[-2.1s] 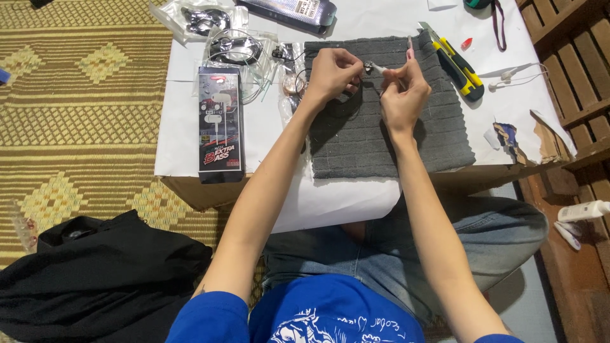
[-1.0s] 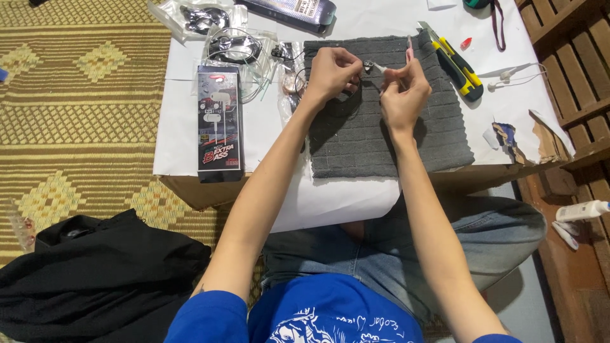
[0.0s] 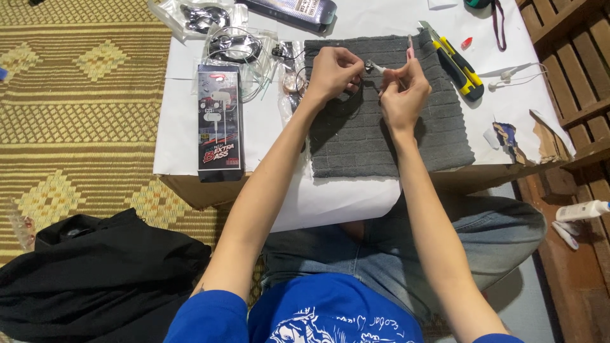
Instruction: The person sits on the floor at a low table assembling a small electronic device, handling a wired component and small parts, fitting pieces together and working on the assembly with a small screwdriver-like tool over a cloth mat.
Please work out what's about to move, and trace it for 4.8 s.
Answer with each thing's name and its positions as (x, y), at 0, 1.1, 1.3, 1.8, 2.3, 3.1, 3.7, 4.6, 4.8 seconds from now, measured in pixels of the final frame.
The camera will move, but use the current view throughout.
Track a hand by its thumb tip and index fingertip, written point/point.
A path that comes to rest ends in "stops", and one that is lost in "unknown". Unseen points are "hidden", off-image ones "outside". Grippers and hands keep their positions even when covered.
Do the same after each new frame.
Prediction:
small glue tube: (382, 71) (382, 69) (382, 69) (381, 71) (381, 70) (444, 53) (478, 44) (491, 42) (493, 43)
left hand: (362, 68)/(363, 69) (363, 69)/(363, 70) (364, 69)/(363, 70) (365, 69)/(366, 64) (367, 67)/(365, 67) (364, 59)/(365, 61) (360, 60)/(359, 56) (361, 60)/(358, 56) (363, 54)/(359, 52)
right hand: (392, 82)/(392, 76) (390, 80)/(391, 77) (390, 80)/(388, 76) (384, 76)/(386, 78) (389, 81)/(387, 75) (441, 44)/(439, 49) (482, 36)/(484, 35) (506, 30)/(506, 30) (465, 17)/(466, 16)

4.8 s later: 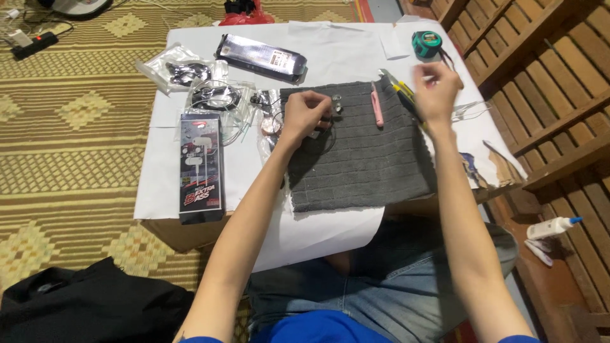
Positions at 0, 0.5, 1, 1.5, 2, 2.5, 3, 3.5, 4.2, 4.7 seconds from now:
left hand: (333, 101)/(330, 99) (324, 94)/(322, 93) (328, 97)/(325, 92) (338, 103)/(332, 95) (339, 105)/(335, 95) (340, 104)/(335, 95) (337, 106)/(338, 99) (339, 103)/(338, 94) stops
right hand: (414, 70)/(415, 70) (344, 117)/(346, 105) (340, 103)/(345, 96) (338, 103)/(345, 96) (341, 102)/(347, 95) (341, 102)/(347, 94) (343, 105)/(345, 97) (344, 98)/(349, 91) (344, 103)/(351, 95) (346, 102)/(351, 93)

